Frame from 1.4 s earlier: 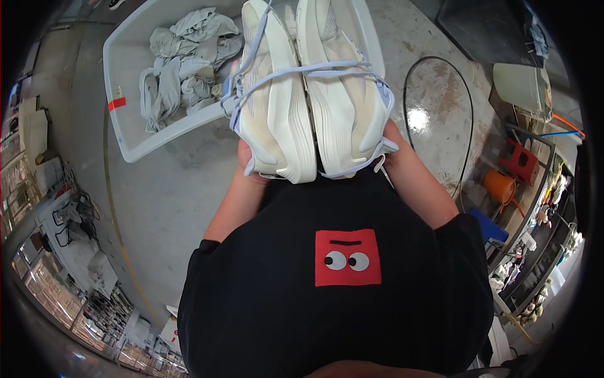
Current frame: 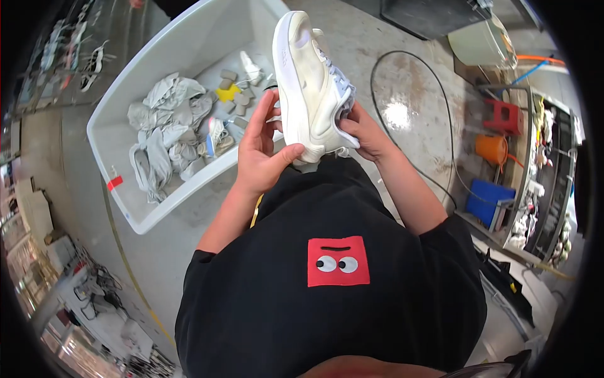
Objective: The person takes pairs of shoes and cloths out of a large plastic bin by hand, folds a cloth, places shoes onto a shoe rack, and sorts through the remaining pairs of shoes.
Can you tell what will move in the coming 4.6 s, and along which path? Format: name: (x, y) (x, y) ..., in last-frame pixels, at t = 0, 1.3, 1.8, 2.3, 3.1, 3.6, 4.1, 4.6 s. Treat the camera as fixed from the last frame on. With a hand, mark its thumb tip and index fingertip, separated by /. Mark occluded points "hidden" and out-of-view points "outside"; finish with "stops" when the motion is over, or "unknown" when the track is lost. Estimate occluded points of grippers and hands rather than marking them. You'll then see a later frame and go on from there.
pair of white sneakers with lavender laces: (310, 87) outside hidden outside hidden hidden hidden hidden
left hand: (306, 150)/(273, 92) outside outside (410, 66)/(403, 70) (391, 157)/(391, 159) (339, 205)/(338, 205) (208, 208)/(207, 208) (146, 198)/(146, 200)
right hand: (341, 121)/(330, 92) outside unknown

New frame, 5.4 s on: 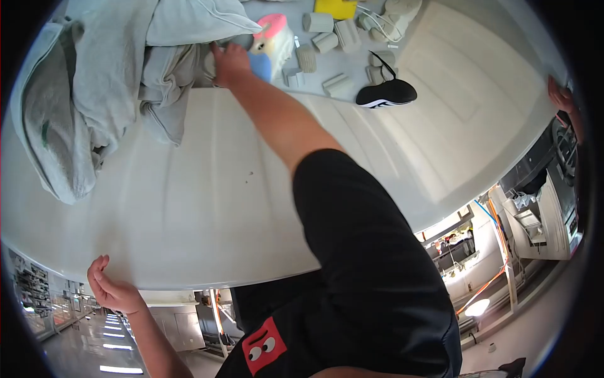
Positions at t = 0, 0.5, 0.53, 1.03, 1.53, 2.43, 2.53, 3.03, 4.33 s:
beige sneaker with grey patterned sole: (219, 64) (356, 89) (357, 90) (348, 95) stops
white sneaker with pink and blue sole: (269, 45) (357, 57) (358, 56) (340, 66) stops
light grey cloth bag: outside outside outside outside outside (410, 363) outside outside outside
left hand: (95, 270)/(99, 257) (96, 264)/(100, 255) (96, 263)/(100, 255) (96, 265)/(101, 258) (94, 265)/(101, 259) (214, 319)/(175, 308) outside outside outside
right hand: (218, 79)/(218, 45) (365, 83)/(394, 70) (368, 85)/(396, 73) (383, 68)/(417, 64) unknown

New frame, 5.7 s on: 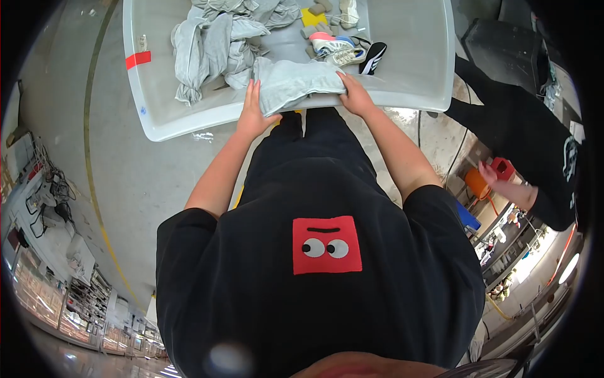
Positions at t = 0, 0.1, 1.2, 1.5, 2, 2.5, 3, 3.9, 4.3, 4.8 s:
light grey cloth bag: (297, 82) (297, 82) (314, 27) (355, 25) (307, 114) (307, 114) (307, 114) (307, 114) (307, 114) hidden
neon green running shoe: hidden hidden hidden (280, 39) (280, 39) (280, 39) (297, 36) (275, 46) (262, 30) (215, 61)
neon green running shoe: hidden hidden (287, 68) (287, 68) (287, 68) (287, 68) (287, 68) (295, 60) (316, 26) (297, 38)
left hand: (281, 112)/(258, 79) (278, 109)/(257, 78) (187, 27)/(178, 19) (85, 57)/(84, 36) (253, 159)/(250, 148) (276, 54)/(273, 54) (275, 47)/(268, 41) (273, 54)/(273, 53) (261, 41)/(274, 40) (181, 79)/(228, 53)
right hand: (340, 93)/(340, 72) (343, 90)/(340, 71) (464, 29)/(467, 15) unknown

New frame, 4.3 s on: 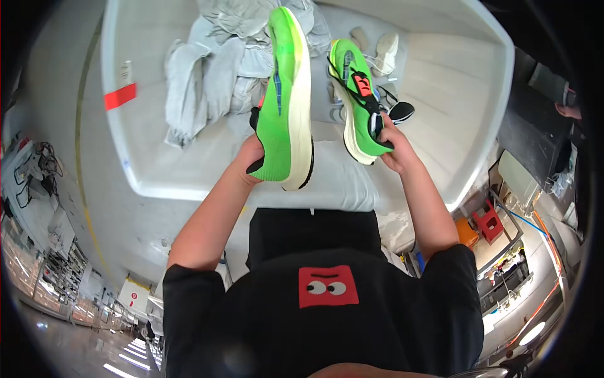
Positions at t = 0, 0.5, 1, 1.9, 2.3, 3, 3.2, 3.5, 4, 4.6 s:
large white plastic bin cart: (307, 104) (307, 104) (307, 104) (307, 104) (307, 104) (307, 104) (346, 65) (345, 59) (379, 50) (340, 47)
neon green running shoe: (283, 102) (214, 369) outside outside outside (464, 302) (472, 296) (488, 293) (530, 255) (568, 186)
neon green running shoe: (359, 99) (331, 354) outside outside outside (484, 275) (487, 277) (495, 281) (537, 235) (569, 165)
left hand: (279, 123)/(298, 120) (172, 317)/(234, 308) (185, 362)/(217, 357) outside outside (449, 245)/(447, 230) (449, 215)/(447, 195) (444, 200)/(429, 193) (470, 165)/(459, 155) (495, 126)/(487, 116)
right hand: (379, 140)/(368, 113) (351, 331)/(322, 302) (327, 370)/(306, 357) outside/(263, 337) (303, 342)/(294, 305) (466, 260)/(459, 255) (472, 266)/(466, 259) (482, 268)/(478, 262) (520, 228)/(519, 219) (553, 157)/(548, 150)

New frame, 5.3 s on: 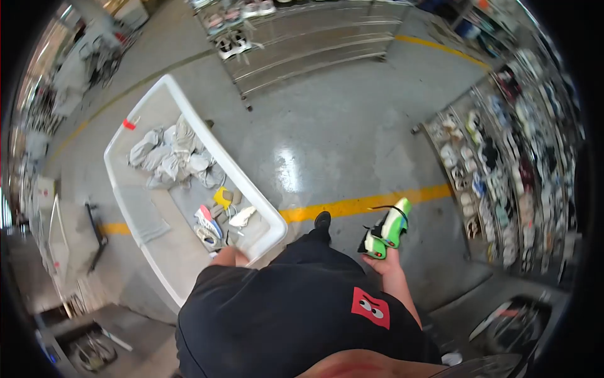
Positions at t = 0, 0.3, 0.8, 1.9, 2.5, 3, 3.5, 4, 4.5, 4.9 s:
large white plastic bin cart: (189, 194) (186, 180) (191, 175) (183, 193) stops
neon green running shoe: (375, 244) (407, 184) (363, 70) (261, 35) (237, 36) hidden hidden hidden hidden hidden
neon green running shoe: (395, 222) (425, 169) (357, 59) (257, 40) (233, 41) hidden hidden hidden hidden hidden
light grey cloth bag: (183, 133) (183, 133) (183, 133) (183, 133) (183, 133) (183, 140) (186, 152) (173, 158) (191, 179) (198, 197)
left hand: (244, 250)/(236, 247) (226, 212)/(212, 216) (281, 214)/(265, 228) (321, 134)/(324, 144) (271, 192)/(271, 199) (246, 189)/(243, 204) (239, 187)/(242, 200) (174, 154)/(168, 169) (165, 185)/(159, 190) (177, 182)/(167, 195)
right hand: (389, 234)/(376, 232) (420, 184)/(409, 187) (367, 74)/(365, 83) (256, 38)/(263, 41) (225, 93)/(226, 93) (175, 136)/(171, 134) (175, 149)/(172, 149) (147, 153)/(152, 150) (171, 167)/(156, 179) (186, 182)/(171, 193)

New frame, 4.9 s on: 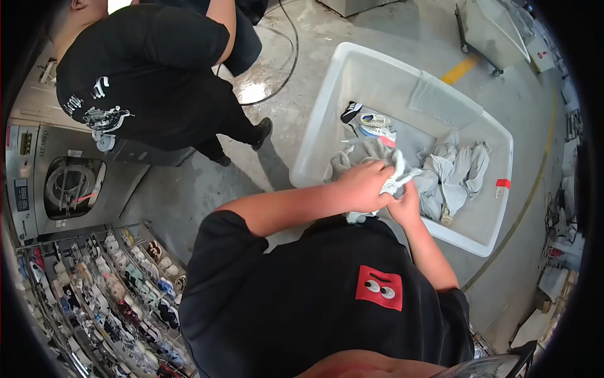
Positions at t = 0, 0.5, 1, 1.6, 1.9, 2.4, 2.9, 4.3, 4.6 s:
light grey cloth bag: (376, 175) (384, 189) (418, 178) (422, 225) (410, 247) (404, 239) (416, 226) (362, 200) (365, 197)
left hand: (385, 195)/(392, 173) (386, 176)/(397, 166) (401, 176)/(407, 163) (406, 250)/(423, 231) (378, 274)/(403, 253) (385, 245)/(394, 229) (395, 261)/(408, 238) (346, 177)/(337, 174) (342, 190)/(334, 177)
right hand: (384, 193)/(396, 171) (392, 192)/(389, 179) (417, 188)/(413, 170) (411, 263)/(407, 237) (407, 289)/(414, 278) (416, 270)/(426, 264) (410, 271)/(408, 258) (385, 195)/(393, 193) (393, 199)/(393, 196)

